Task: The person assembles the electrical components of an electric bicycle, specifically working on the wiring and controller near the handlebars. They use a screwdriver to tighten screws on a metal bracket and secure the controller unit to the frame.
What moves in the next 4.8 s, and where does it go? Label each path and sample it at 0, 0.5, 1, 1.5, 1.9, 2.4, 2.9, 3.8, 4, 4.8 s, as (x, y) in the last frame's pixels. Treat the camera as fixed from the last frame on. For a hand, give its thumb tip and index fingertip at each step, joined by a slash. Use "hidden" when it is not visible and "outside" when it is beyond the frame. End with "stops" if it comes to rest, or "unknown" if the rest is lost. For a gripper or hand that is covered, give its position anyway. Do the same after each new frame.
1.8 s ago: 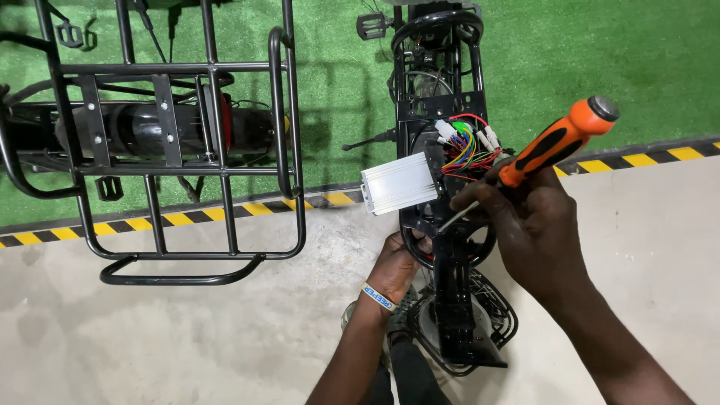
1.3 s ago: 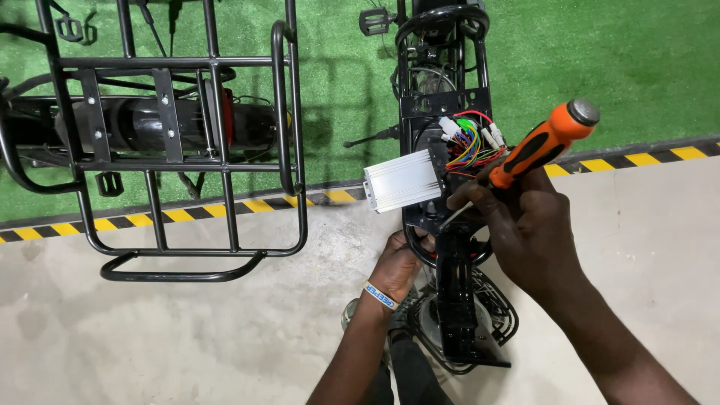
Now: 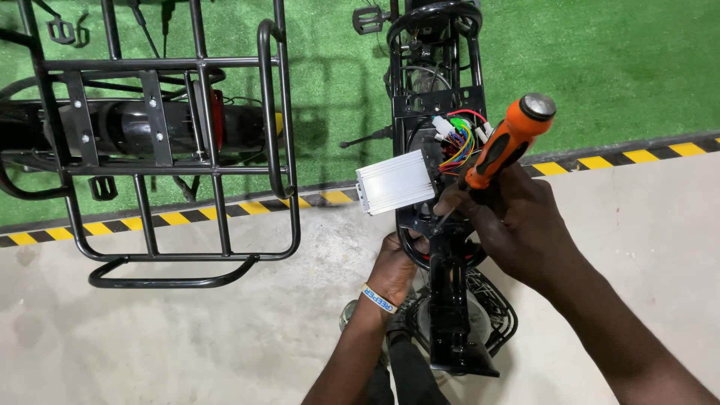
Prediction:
orange and black screwdriver: (486, 171) (480, 176) (479, 182) (438, 187) (450, 189) (450, 188) (476, 191) (453, 189) (450, 198) (440, 194)
left hand: (430, 240)/(433, 230) (429, 240)/(428, 231) (429, 238)/(436, 212) (429, 242)/(428, 227) (426, 241)/(434, 222) (427, 242)/(433, 228) (429, 240)/(429, 232) (435, 237)/(439, 222) (426, 241)/(444, 242) (435, 240)/(437, 229)
right hand: (456, 198)/(457, 180) (446, 210)/(466, 190) (491, 229)/(444, 184) (421, 219)/(428, 180) (428, 227)/(442, 207) (422, 228)/(441, 216) (474, 228)/(441, 214) (432, 220)/(442, 224) (421, 220)/(450, 223) (430, 231)/(433, 234)

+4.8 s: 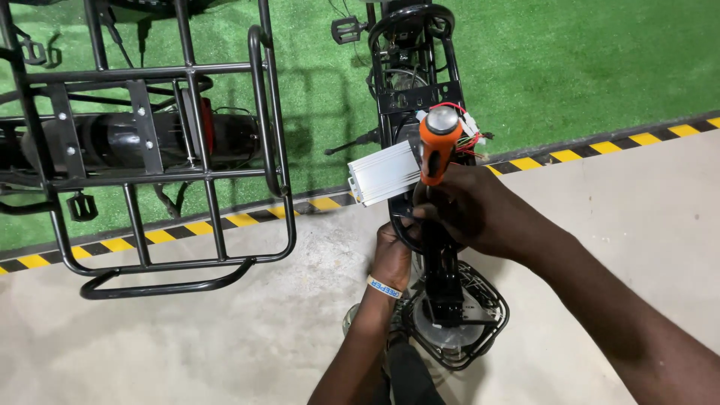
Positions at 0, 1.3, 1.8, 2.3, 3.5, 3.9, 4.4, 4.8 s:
orange and black screwdriver: (433, 171) (455, 167) (442, 174) (434, 174) (475, 182) (479, 179) (454, 164) (486, 145)
black metal bracket: (444, 283) (435, 267) (447, 262) (459, 265) (454, 265) (450, 265) (452, 262) (456, 263)
left hand: (428, 224)/(429, 214) (401, 243)/(390, 242) (444, 236)/(442, 237) (462, 250)/(453, 250) (463, 228)/(482, 243) (458, 228)/(477, 238) (461, 225)/(479, 236) (467, 227)/(485, 236)
right hand: (427, 206)/(429, 209) (448, 209)/(466, 213) (456, 213)/(456, 220) (459, 212)/(457, 220) (473, 158)/(478, 165) (485, 175)/(473, 158) (469, 146)/(462, 188) (495, 126)/(493, 149)

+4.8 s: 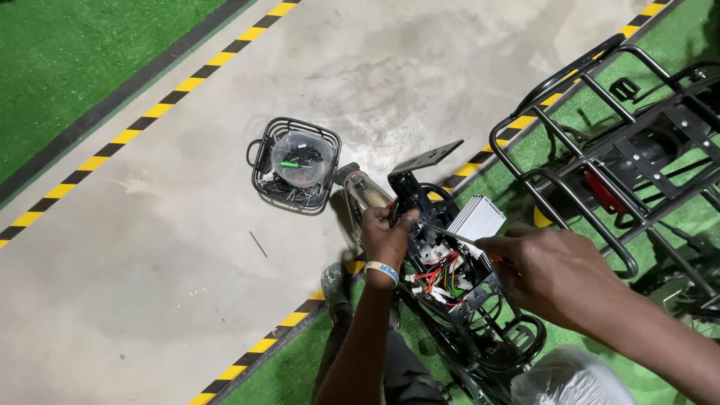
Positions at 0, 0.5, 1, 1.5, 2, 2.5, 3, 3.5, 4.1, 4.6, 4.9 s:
orange and black screwdriver: (493, 253) (489, 248) (486, 248) (485, 247) (471, 240) (473, 241) (482, 233) (478, 238) (476, 225) (465, 230) (470, 228)
left hand: (414, 212)/(390, 215) (414, 211)/(390, 214) (413, 212)/(390, 213) (413, 211)/(388, 212) (415, 214)/(389, 216) (411, 207)/(389, 208) (411, 208)/(390, 210) (411, 210)/(389, 212) (414, 203)/(396, 206) (414, 192)/(402, 211) (420, 188)/(401, 206)
right hand: (502, 265)/(479, 256) (499, 260)/(478, 253) (494, 255)/(472, 250) (493, 256)/(473, 249) (492, 268)/(472, 261) (477, 266)/(481, 256) (481, 224)/(485, 234) (479, 233)/(482, 247) (476, 209)/(476, 225) (457, 236)/(478, 222) (488, 255)/(478, 246)

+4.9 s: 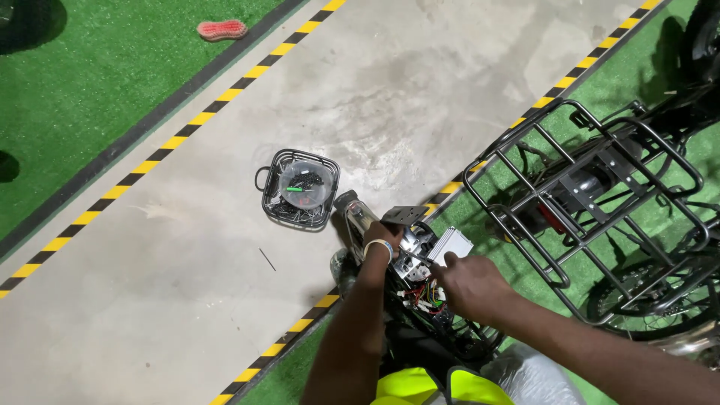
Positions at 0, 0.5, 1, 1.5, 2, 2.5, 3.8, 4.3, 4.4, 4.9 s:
left hand: (405, 226)/(391, 239) (403, 225)/(397, 243) (408, 226)/(391, 235) (408, 227)/(385, 232) (403, 228)/(390, 237) (402, 226)/(386, 236) (414, 253)/(388, 233) (414, 254)/(389, 230) (413, 250)/(387, 229) (410, 236)/(398, 229)
right hand: (448, 285)/(443, 278) (453, 285)/(443, 275) (444, 284)/(444, 269) (450, 287)/(449, 284) (439, 253)/(438, 271) (451, 292)/(444, 279) (432, 277)/(436, 278) (428, 257)/(429, 262) (429, 257)/(428, 264) (436, 272)/(432, 269)

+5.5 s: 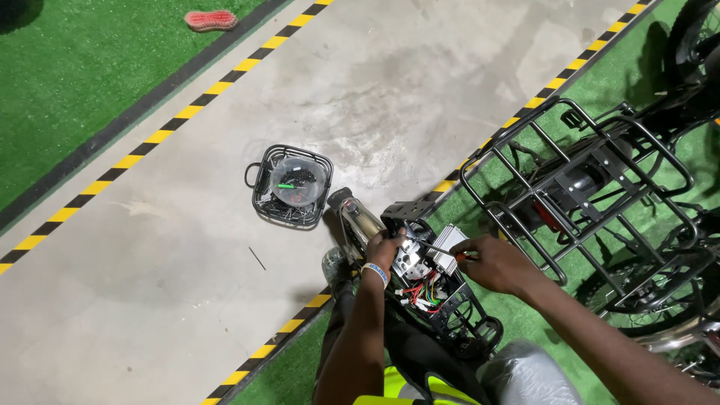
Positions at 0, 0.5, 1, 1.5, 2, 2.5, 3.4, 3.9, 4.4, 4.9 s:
orange and black screwdriver: (460, 256) (459, 257) (450, 256) (451, 252) (450, 249) (447, 254) (448, 241) (449, 241) (456, 250) (451, 246)
right hand: (459, 266)/(451, 256) (457, 267)/(452, 258) (445, 260)/(442, 261) (454, 251)/(455, 258) (451, 243)/(450, 250) (465, 274)/(454, 263) (447, 241)/(450, 243) (453, 231)/(454, 247) (478, 267)/(467, 258) (455, 239)/(450, 243)

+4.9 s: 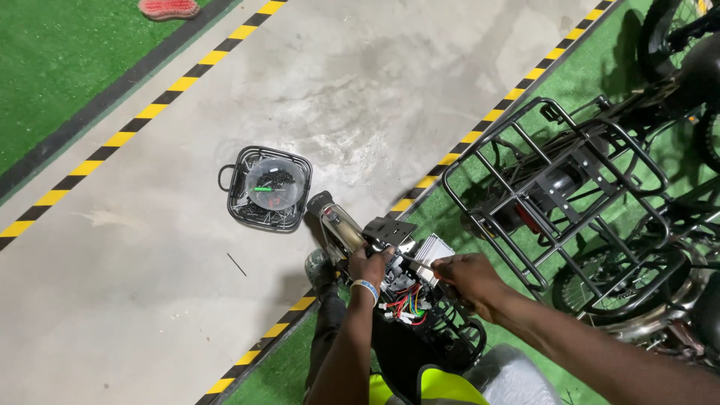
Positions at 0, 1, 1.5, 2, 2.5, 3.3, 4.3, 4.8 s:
orange and black screwdriver: (436, 271) (437, 275) (434, 270) (428, 268) (425, 267) (436, 266) outside outside
left hand: (396, 248)/(381, 242) (394, 246)/(381, 243) (384, 264)/(362, 260) (435, 259)/(450, 263) (429, 243)/(445, 247) (438, 247)/(451, 251) (420, 356)/(435, 362) outside/(425, 397)
right hand: (440, 265)/(435, 267) (431, 284)/(427, 276) (454, 287)/(437, 277) (437, 289)/(433, 287) (429, 282)/(432, 277) (436, 279)/(431, 275) outside/(474, 404) outside

